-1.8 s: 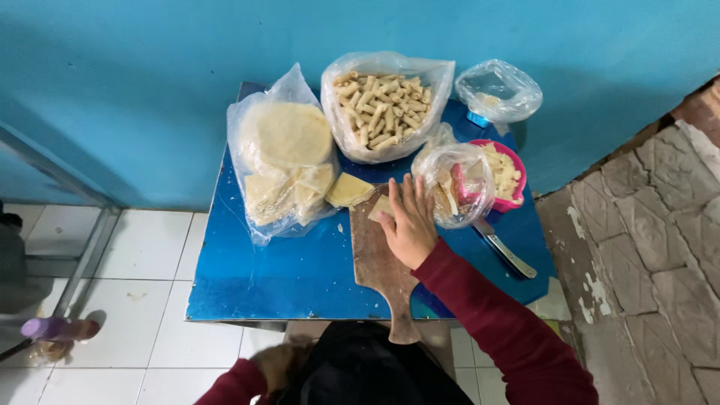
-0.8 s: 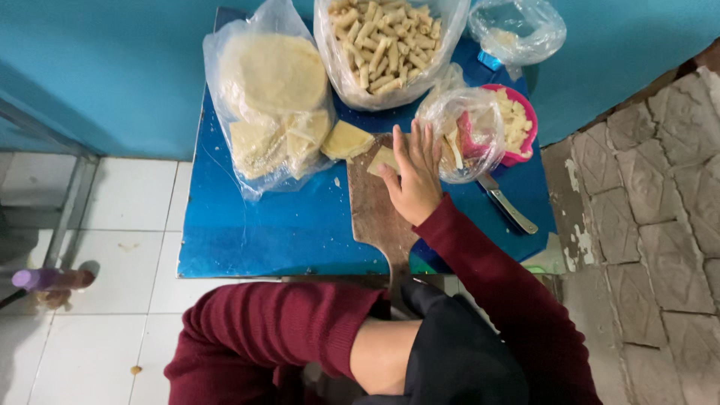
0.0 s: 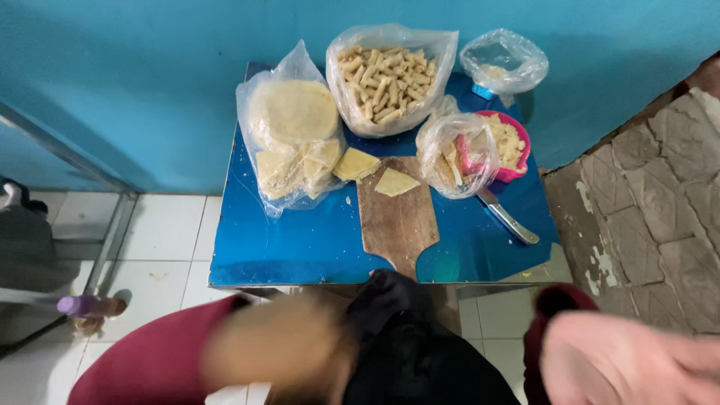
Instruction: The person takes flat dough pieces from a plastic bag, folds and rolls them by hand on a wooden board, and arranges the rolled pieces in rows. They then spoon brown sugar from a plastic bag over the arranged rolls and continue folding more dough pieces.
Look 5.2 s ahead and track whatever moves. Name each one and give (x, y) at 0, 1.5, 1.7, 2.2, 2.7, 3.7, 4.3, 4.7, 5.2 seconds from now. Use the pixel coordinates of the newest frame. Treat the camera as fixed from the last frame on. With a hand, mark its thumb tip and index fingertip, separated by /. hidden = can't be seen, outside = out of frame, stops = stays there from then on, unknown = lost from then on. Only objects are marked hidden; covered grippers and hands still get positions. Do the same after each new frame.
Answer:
stack of triangular dough pieces: (357, 164) (357, 164) (350, 170) (395, 194) (424, 222) (393, 187) (392, 181) (392, 188) (357, 160)
thin dough wedge: hidden hidden hidden hidden hidden hidden hidden (419, 180) (390, 191)
left hand: (324, 334)/(320, 334) (388, 226)/(387, 205) (387, 228)/(386, 207) (363, 148)/(366, 146) (355, 95)/(377, 95) (368, 177)/(403, 183) (390, 210)/(397, 180) (382, 206)/(387, 179) (354, 185)/(344, 156)

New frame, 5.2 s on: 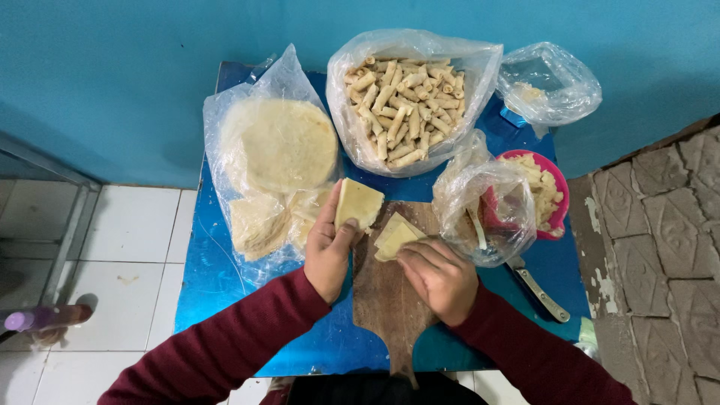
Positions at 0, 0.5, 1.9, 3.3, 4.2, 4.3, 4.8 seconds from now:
stack of triangular dough pieces: (359, 205) (367, 214) (395, 235) (360, 214) (368, 222) stops
left hand: (353, 223)/(342, 183) (354, 231)/(351, 191) (379, 269)/(385, 208) (345, 238)/(341, 186) (356, 245)/(351, 195) stops
right hand: (405, 262)/(402, 254) (401, 267)/(400, 256) (401, 259)/(402, 249) (401, 271)/(404, 267) (396, 275)/(400, 264) (397, 272)/(401, 263) (413, 250)/(422, 245)

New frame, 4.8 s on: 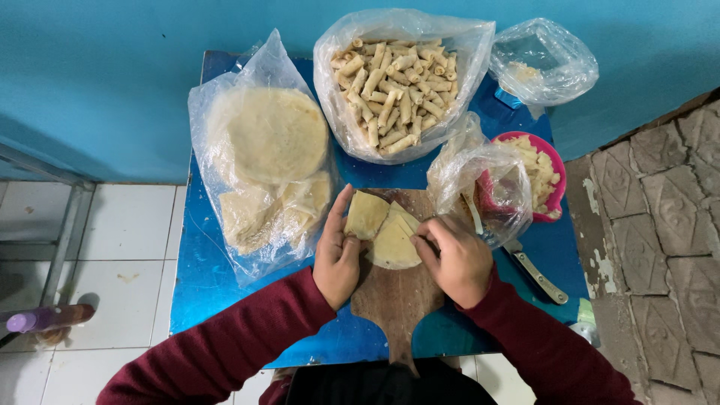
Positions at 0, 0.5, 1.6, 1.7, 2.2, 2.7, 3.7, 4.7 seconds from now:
stack of triangular dough pieces: (366, 215) (365, 215) (391, 227) (392, 227) (357, 208) (364, 214) (365, 218) (398, 231)
thin dough wedge: hidden hidden hidden hidden (435, 212) (393, 243) (394, 256) hidden
left hand: (355, 239)/(347, 188) (354, 239)/(346, 187) (375, 253)/(365, 191) (377, 254)/(367, 192) (350, 231)/(328, 184) (353, 232)/(336, 187) (355, 239)/(336, 190) (389, 256)/(366, 201)
right hand: (412, 241)/(421, 236) (414, 236)/(421, 233) (396, 253)/(401, 240) (401, 249)/(405, 240) (440, 230)/(445, 225) (398, 269)/(404, 265) (419, 240)/(427, 238) (400, 261)/(404, 246)

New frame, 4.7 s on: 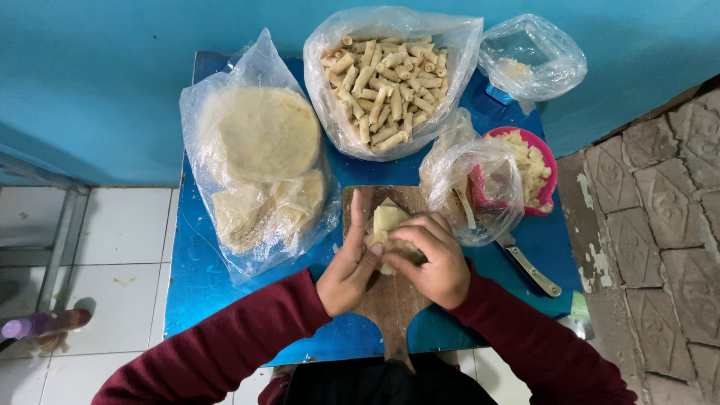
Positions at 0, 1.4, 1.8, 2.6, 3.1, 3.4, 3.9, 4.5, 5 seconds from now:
stack of triangular dough pieces: (389, 223) (371, 206) (405, 228) (372, 207) (383, 219) (407, 246) (406, 249) (370, 218) (391, 239)
left hand: (381, 248)/(358, 194) (359, 220)/(336, 172) (385, 258)/(365, 184) (356, 225)/(321, 173) (368, 245)/(343, 179) (387, 273)/(374, 197) (392, 264)/(375, 200) (355, 230)/(331, 185) (375, 256)/(371, 199)
right hand: (392, 253)/(396, 237) (393, 271)/(392, 260) (403, 260)/(409, 247) (417, 265)/(420, 265) (388, 293)/(394, 283) (405, 271)/(411, 259) (419, 266)/(419, 258) (399, 299)/(399, 291) (388, 315)/(401, 296)

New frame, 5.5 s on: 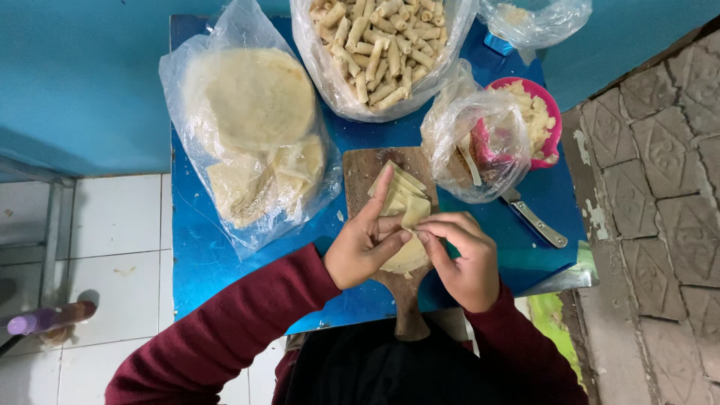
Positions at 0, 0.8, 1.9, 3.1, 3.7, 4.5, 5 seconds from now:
stack of triangular dough pieces: (413, 215) (400, 208) (398, 217) (433, 268) (445, 273) (462, 281) (462, 281)
kitchen knife: (533, 218) (533, 218) (533, 218) (533, 218) (513, 196) (621, 119) (554, 65)
plastic bag of brown sugar with spoon: (476, 139) (476, 139) (476, 139) (476, 139) (476, 139) (450, 125) (449, 129)
left hand: (405, 239)/(386, 165) (383, 222)/(366, 159) (382, 217)/(383, 175) (388, 285)/(381, 239) (458, 241)/(476, 208) (429, 119)/(402, 90) (425, 133)/(396, 96)
right hand: (423, 234)/(422, 226) (475, 222)/(479, 222) (413, 267)/(420, 254) (496, 215)/(515, 190) (479, 194)/(491, 186) (604, 136)/(608, 124) (521, 48)/(507, 65)

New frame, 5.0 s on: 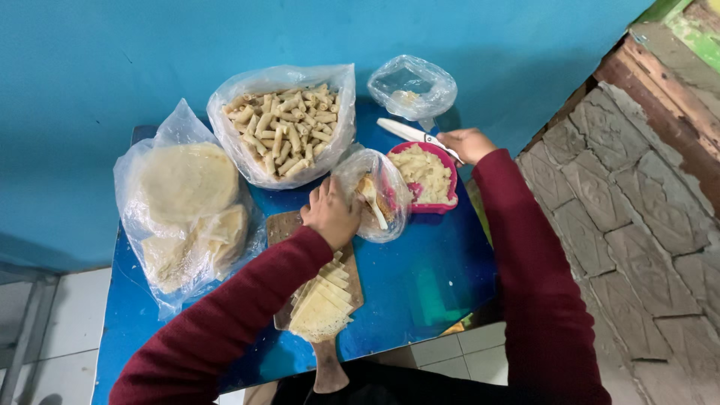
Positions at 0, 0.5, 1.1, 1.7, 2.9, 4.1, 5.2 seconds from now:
kitchen knife: (421, 137) (398, 140) stops
pink bowl of filling: (422, 177) (425, 177) (437, 193) (461, 263) (455, 255) (462, 244) (462, 244)
left hand: (360, 200)/(333, 174) (363, 193)/(347, 162) (372, 205)/(356, 158) (387, 278)/(395, 230) (441, 308)/(440, 287) (345, 274)/(341, 241) (325, 304)/(312, 262)
right hand: (420, 127)/(416, 140) (418, 117)/(406, 131) (455, 166)/(446, 154) (481, 232)/(465, 210) (446, 317)/(462, 252) (461, 305)/(429, 283) (368, 311)/(356, 292)

